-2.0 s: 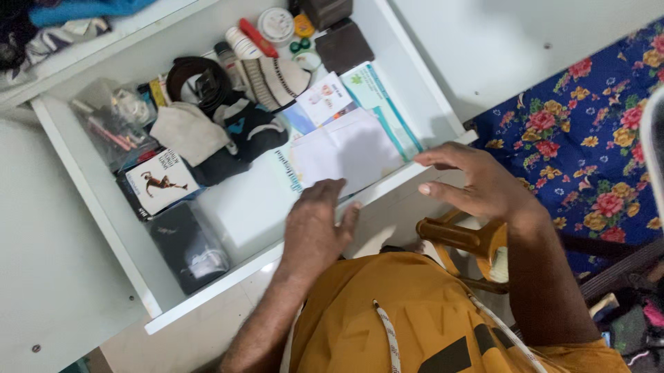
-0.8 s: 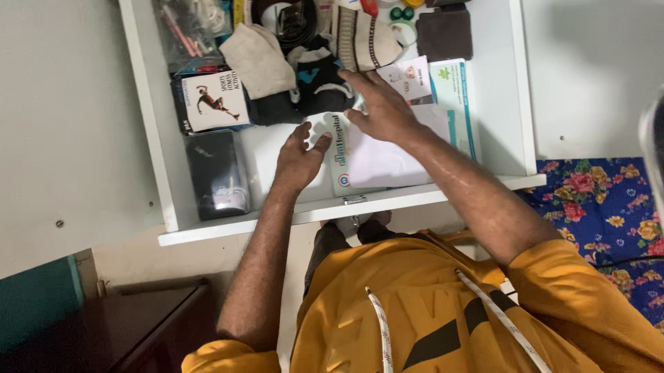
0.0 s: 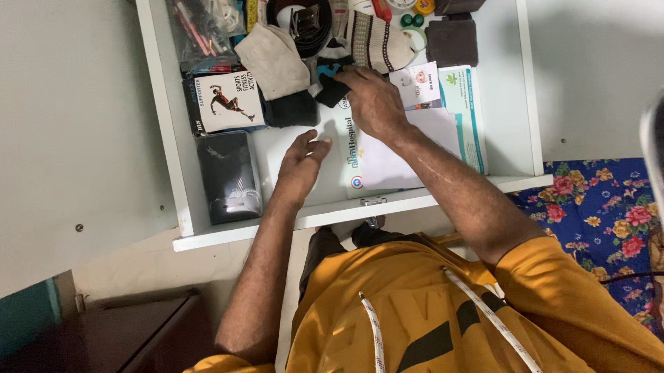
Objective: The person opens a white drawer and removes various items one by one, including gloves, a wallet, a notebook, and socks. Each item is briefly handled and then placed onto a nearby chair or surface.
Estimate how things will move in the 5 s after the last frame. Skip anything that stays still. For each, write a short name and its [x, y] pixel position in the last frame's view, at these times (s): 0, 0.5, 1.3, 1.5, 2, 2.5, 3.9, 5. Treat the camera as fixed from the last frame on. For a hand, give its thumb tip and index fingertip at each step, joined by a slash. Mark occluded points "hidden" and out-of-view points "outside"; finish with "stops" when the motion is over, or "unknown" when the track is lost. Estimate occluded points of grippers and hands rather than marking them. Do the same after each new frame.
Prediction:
black socks with grey and blue trim: [333, 80] [354, 113] [462, 148] [476, 160] [538, 185] outside outside outside
left hand: [328, 140]/[314, 132] [319, 104]/[345, 99] [418, 148]/[418, 128] [439, 149]/[435, 128] [459, 178]/[470, 153] [476, 247]/[500, 209] [636, 366]/[639, 357] [641, 331]/[622, 325]
right hand: [353, 96]/[340, 76] [372, 133]/[368, 111] [479, 182]/[475, 150] [497, 187]/[489, 167] [521, 205]/[527, 197] [657, 287]/outside outside [606, 362]/[637, 341]

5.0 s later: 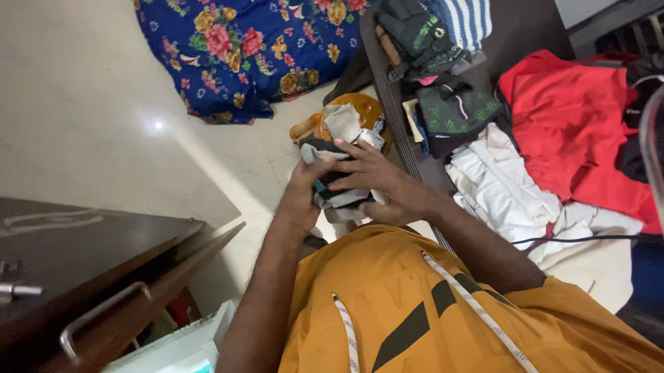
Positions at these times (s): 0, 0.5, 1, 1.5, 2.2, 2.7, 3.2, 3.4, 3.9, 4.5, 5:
black socks with grey and blue trim: [334, 181] [364, 155] [464, 70] [451, 98] [451, 84] hidden hidden hidden hidden hidden hidden
left hand: [327, 156]/[332, 142] [361, 156]/[354, 124] [371, 163]/[354, 142] [377, 161]/[365, 143] [375, 162]/[362, 145] [347, 165]/[328, 147] [294, 261]/[263, 234] outside/[203, 351] outside outside outside
right hand: [367, 209]/[333, 189] [375, 157]/[365, 136] [471, 73]/[488, 56] [457, 93]/[457, 93] [456, 91]/[465, 71] [465, 76]/[469, 60] [336, 52]/[346, 48] [276, 110]/[291, 103] outside outside outside

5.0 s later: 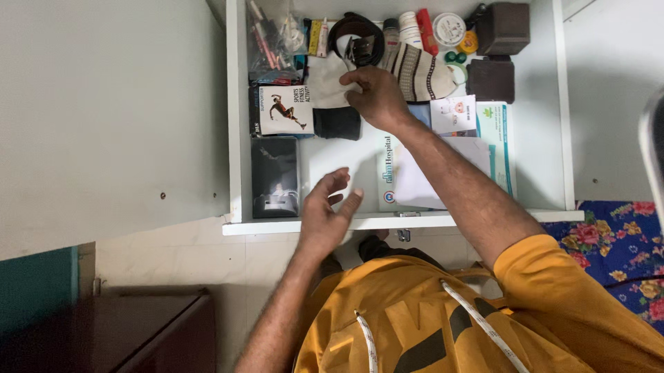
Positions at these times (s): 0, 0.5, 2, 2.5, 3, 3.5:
folded off-white socks: [330, 82] [373, 168] outside outside outside hidden
left hand: [357, 191]/[345, 171] [366, 168]/[367, 150] outside/[580, 362] outside/[587, 370] outside/[584, 372] outside/[626, 347]
right hand: [350, 96]/[345, 84] [413, 193]/[411, 174] outside outside outside outside

